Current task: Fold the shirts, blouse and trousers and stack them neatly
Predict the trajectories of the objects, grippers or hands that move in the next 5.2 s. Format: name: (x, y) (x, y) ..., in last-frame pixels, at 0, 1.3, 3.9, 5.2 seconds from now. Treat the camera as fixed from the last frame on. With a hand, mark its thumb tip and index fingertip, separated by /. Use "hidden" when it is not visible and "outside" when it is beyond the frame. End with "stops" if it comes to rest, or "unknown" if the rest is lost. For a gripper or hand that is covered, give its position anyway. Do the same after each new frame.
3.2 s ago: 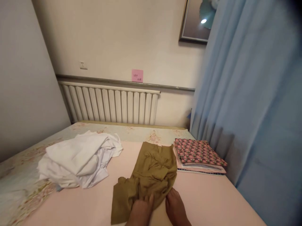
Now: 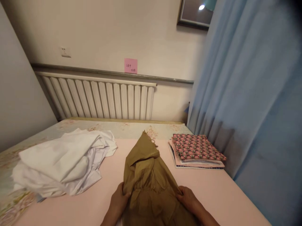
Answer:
olive green trousers: (149, 188) (135, 172) (142, 181) (141, 179)
right hand: (179, 196)/(177, 198) (131, 148)/(130, 141) unknown

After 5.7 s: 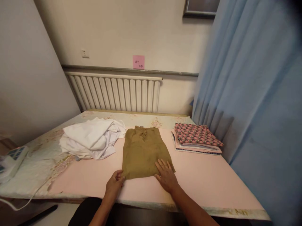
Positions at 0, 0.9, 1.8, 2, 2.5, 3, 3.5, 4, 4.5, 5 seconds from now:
olive green trousers: (145, 154) (145, 154) (145, 154) (144, 153) (144, 154) (145, 153) (144, 153) (144, 152) (147, 165) (150, 171)
left hand: (124, 174)/(123, 171) (124, 173)/(123, 177) (124, 173)/(122, 176) (126, 166)/(124, 173) (128, 153)/(128, 153) (136, 157)/(136, 150) (142, 175)/(143, 162) (124, 175)/(132, 166) (124, 190)/(133, 180) (119, 195)/(129, 184)

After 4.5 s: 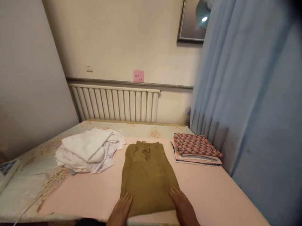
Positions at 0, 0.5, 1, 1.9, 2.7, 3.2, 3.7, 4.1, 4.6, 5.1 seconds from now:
olive green trousers: (148, 179) (151, 186) (150, 183) (152, 194) (149, 173) (150, 178) stops
left hand: (122, 209)/(133, 196) (117, 214)/(128, 201) (122, 202)/(132, 189) (124, 212)/(129, 207) (130, 172)/(129, 176) (125, 181)/(124, 182) (142, 173)/(142, 165) (152, 178)/(151, 169) (148, 180)/(146, 170) (135, 182)/(134, 173)
right hand: (181, 204)/(169, 192) (188, 214)/(176, 202) (182, 203)/(173, 192) (181, 204)/(179, 206) (172, 171)/(173, 176) (177, 182)/(177, 183) stops

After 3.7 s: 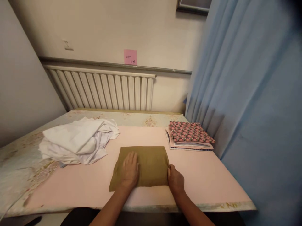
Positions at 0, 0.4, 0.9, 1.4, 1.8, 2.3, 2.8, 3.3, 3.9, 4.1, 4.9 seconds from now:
left hand: (136, 163)/(136, 154) (146, 166)/(145, 157) (142, 168)/(140, 159) (129, 171)/(127, 162) (128, 171)/(127, 162) (128, 171)/(128, 162) (128, 171)/(127, 162) (142, 161)/(141, 153) (145, 154)/(144, 148) (138, 155)/(136, 148) (129, 170)/(127, 162)
right hand: (170, 169)/(170, 168) (169, 168)/(169, 167) (170, 169)/(170, 168) (170, 169)/(170, 167) (172, 166)/(171, 162) (135, 172)/(136, 162) (155, 168)/(156, 160) stops

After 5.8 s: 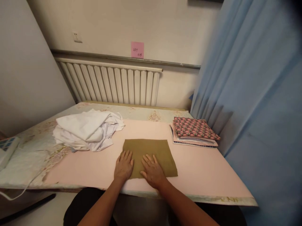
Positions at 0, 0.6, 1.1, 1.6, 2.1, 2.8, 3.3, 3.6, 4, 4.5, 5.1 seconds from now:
right hand: (141, 173)/(141, 160) (156, 162)/(157, 155) (153, 148)/(154, 143) (163, 150)/(164, 145) (165, 156)/(166, 149) stops

